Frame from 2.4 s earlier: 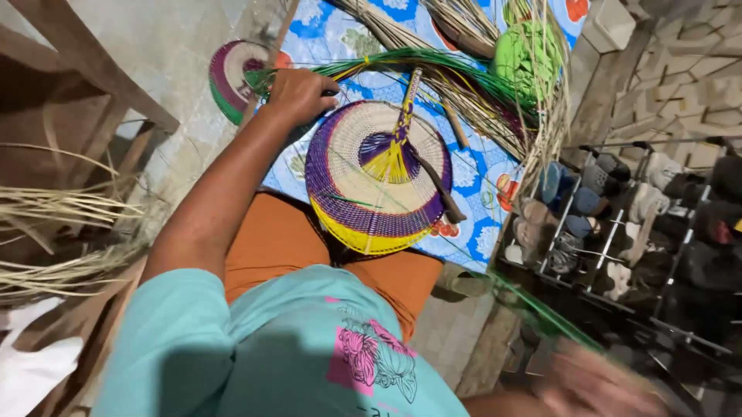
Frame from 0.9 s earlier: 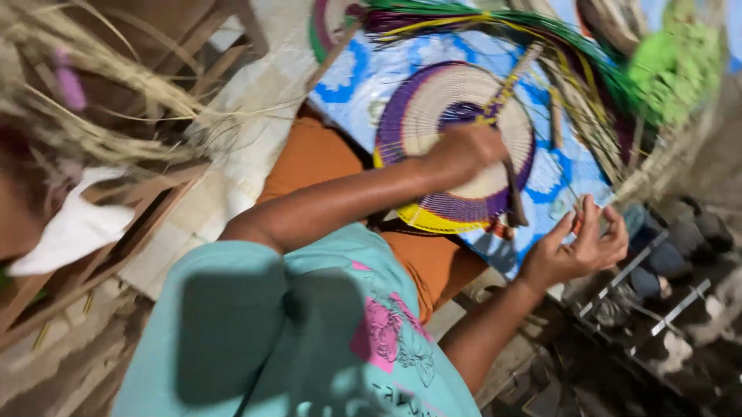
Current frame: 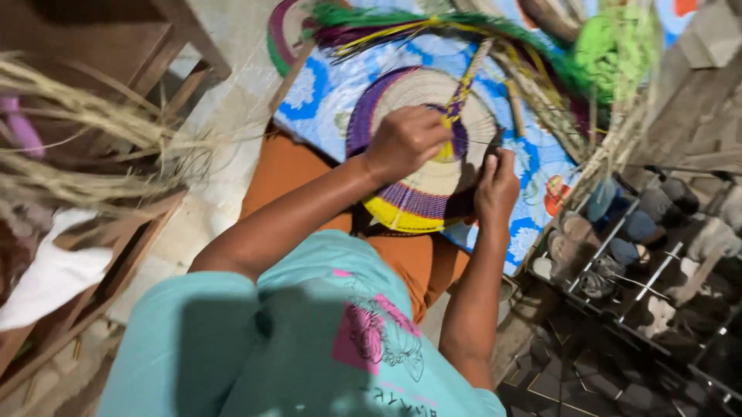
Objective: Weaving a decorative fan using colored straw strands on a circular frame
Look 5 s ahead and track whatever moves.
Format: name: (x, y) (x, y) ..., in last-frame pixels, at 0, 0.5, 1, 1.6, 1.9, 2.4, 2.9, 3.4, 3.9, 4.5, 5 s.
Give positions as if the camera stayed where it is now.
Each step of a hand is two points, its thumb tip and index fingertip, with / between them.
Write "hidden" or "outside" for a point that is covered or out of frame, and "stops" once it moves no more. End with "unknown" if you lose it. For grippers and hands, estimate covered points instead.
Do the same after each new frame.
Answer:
small curved knife: (492, 160) (434, 221) (451, 213) (492, 252) (494, 248) (471, 230) (514, 267) (489, 226) (468, 192) (504, 219) (482, 216)
green straw strand: (473, 144) (438, 178) (454, 179) (494, 158) (486, 143) (490, 190) (485, 175) (514, 220) (462, 190) (496, 217) (473, 189)
left hand: (449, 136)/(446, 139) (435, 209)/(427, 184) (454, 184)/(455, 180) (410, 108)/(407, 114) (416, 48)/(409, 27) (481, 200)/(478, 198) (395, 83)/(383, 93) (333, 44)/(318, 51) (463, 191)/(480, 188) (492, 223)/(495, 220) (463, 185)/(462, 182)
right hand: (493, 159)/(492, 154) (452, 168)/(430, 193) (470, 175)/(449, 196) (559, 219)/(522, 238) (547, 206)/(515, 226) (509, 192)/(482, 216) (582, 246)/(542, 265) (594, 288)/(573, 308) (465, 189)/(454, 218) (507, 210)/(486, 236) (497, 229)/(481, 232)

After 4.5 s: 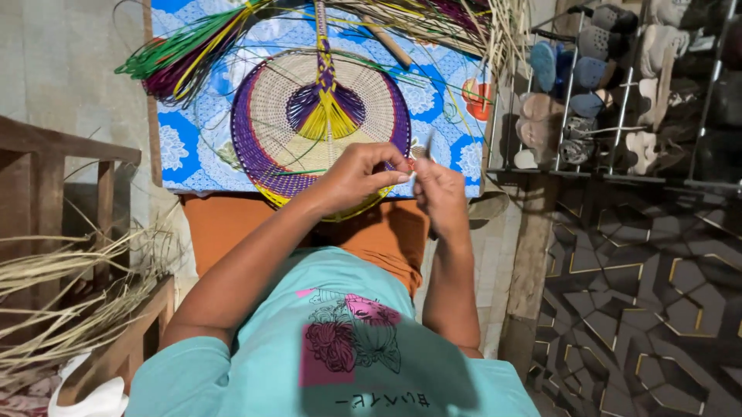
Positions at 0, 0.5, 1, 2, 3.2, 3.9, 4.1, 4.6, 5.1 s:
small curved knife: (427, 162) (404, 172) (381, 181) (433, 212) (422, 175) (410, 189) (393, 178) (398, 171) (393, 176)
green straw strand: (410, 169) (382, 151) (372, 167) (303, 164) (329, 161) (328, 163) (366, 166) (378, 157) (370, 159)
left hand: (406, 178)/(407, 174) (364, 156)/(362, 153) (375, 165)/(366, 170) (277, 125)/(272, 125) (239, 166)/(238, 161) (242, 160)/(241, 156) (341, 150)/(355, 146) (365, 165)/(368, 163) (357, 167)/(358, 162)
right hand: (419, 155)/(416, 188) (430, 173)/(420, 181) (381, 153)/(371, 186) (431, 174)/(425, 184) (429, 150)/(421, 189) (423, 156)/(418, 200) (395, 151)/(392, 195) (404, 148)/(390, 188) (395, 149)/(391, 191)

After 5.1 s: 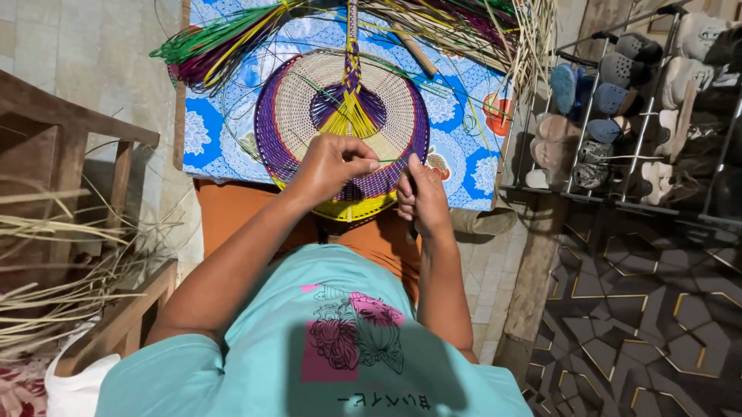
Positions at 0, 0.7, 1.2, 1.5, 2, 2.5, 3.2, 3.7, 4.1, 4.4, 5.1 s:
small curved knife: (410, 180) (421, 174) (530, 209) (522, 210) (457, 201) (449, 200) (530, 176) (379, 200) (379, 166) (385, 161) (370, 171)
green straw strand: (390, 161) (388, 149) (425, 146) (398, 162) (402, 163) (431, 165) (428, 151) (382, 158) (383, 165) (382, 156) (370, 151)
left hand: (376, 168)/(378, 163) (379, 153)/(380, 147) (297, 114)/(305, 119) (318, 124)/(330, 129) (353, 121)/(352, 132) (426, 178)/(418, 169) (324, 181)/(324, 179) (364, 173)/(363, 174) (366, 177)/(368, 178) (359, 174)/(364, 169) (354, 166)/(353, 166)
right hand: (415, 153)/(407, 195) (407, 159)/(404, 150) (582, 180)/(575, 188) (521, 174)/(517, 194) (459, 183)/(455, 192) (450, 167)/(449, 168) (541, 136)/(531, 136) (377, 179)/(373, 196) (383, 156)/(386, 190) (382, 158)/(383, 184) (372, 175)/(382, 212)

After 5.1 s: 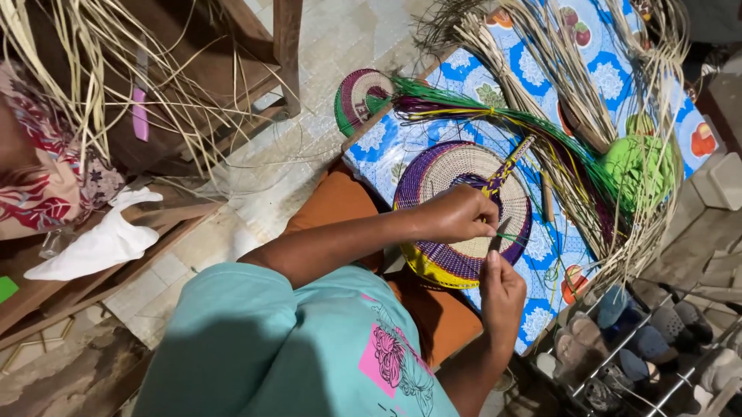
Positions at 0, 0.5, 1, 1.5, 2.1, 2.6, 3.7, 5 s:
small curved knife: (493, 250) (494, 272) (550, 310) (492, 242) (508, 277) (490, 246) (483, 242) (504, 244)
green straw strand: (508, 237) (495, 255) (502, 237) (492, 237) (474, 216) (473, 227) (470, 227) (490, 242)
left hand: (491, 239)/(489, 238) (488, 257)/(491, 260) (426, 155)/(433, 158) (490, 243)/(495, 240) (426, 165)/(429, 163) (461, 205)/(457, 204) (471, 232)/(486, 224) (493, 247)/(496, 246)
right hand: (493, 254)/(477, 285) (513, 253)/(492, 288) (578, 301)/(545, 320) (501, 235)/(480, 264) (534, 265)/(507, 289) (488, 239)/(472, 266) (485, 234)/(471, 264) (504, 237)/(488, 267)

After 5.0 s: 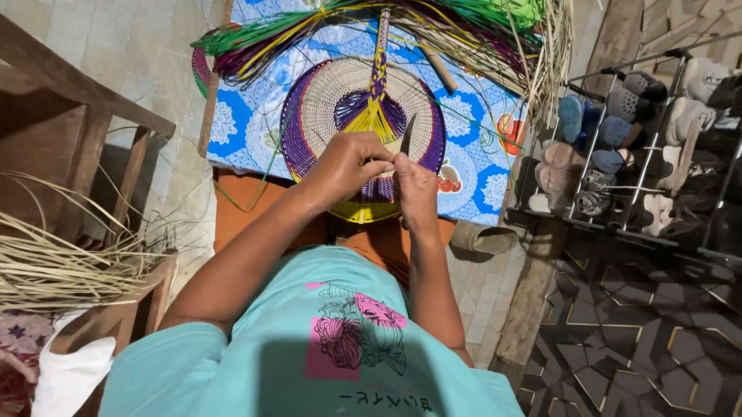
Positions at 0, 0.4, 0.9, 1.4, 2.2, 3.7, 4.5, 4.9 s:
small curved knife: (405, 156) (484, 229) (394, 174) (392, 176) (392, 178) (407, 191) stops
green straw strand: (388, 164) (282, 135) (274, 126) (280, 131) (277, 130) (282, 137) stops
left hand: (392, 169)/(393, 166) (354, 154)/(355, 154) (379, 165)/(381, 155) (381, 171)/(386, 163) (381, 171)/(385, 164) (382, 192)/(382, 190) (386, 193)/(382, 192) (387, 187)/(384, 187)
right hand: (400, 150)/(404, 188) (530, 195)/(527, 204) (396, 183)/(384, 168) (393, 181)/(377, 173) (392, 182)/(377, 173) (389, 195)/(386, 194) (388, 196)/(387, 196) (392, 190)/(387, 192)

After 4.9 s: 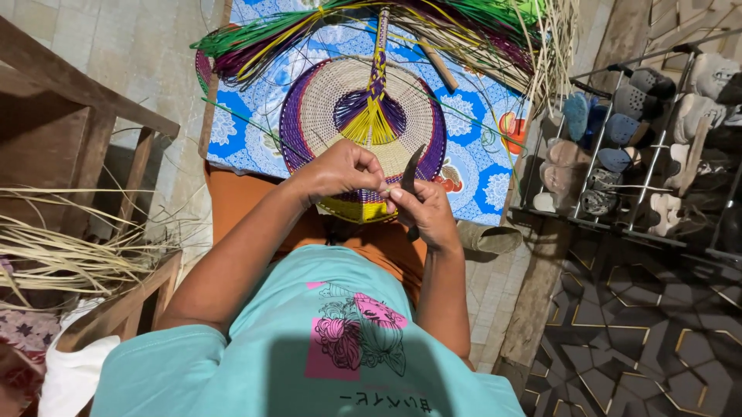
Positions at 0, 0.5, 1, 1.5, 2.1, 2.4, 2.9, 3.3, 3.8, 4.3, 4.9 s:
small curved knife: (409, 189) (527, 200) (404, 163) (410, 168) (420, 208) (474, 235) (500, 239) (395, 192) (459, 208) (392, 191) (401, 209)
green straw strand: (278, 139) (473, 121) (387, 169) (401, 170) (396, 171) (373, 153) (378, 170) (372, 141) (410, 155) (381, 175) (382, 178)
left hand: (386, 186)/(384, 186) (346, 150)/(348, 146) (387, 166)/(389, 170) (383, 172)/(383, 173) (367, 157)/(370, 156) (239, 90)/(240, 90) (259, 80)/(258, 80) (393, 187)/(393, 180) (243, 102)/(256, 99) (384, 176)/(388, 176) (363, 160)/(367, 162)
right hand: (391, 189)/(386, 191) (578, 172)/(552, 168) (403, 168)/(402, 188) (404, 169)/(399, 191) (440, 177)/(428, 213) (505, 197)/(486, 236) (563, 218)/(515, 234) (404, 168)/(389, 198) (489, 173)/(473, 201) (395, 170)/(392, 208) (405, 184)/(401, 213)

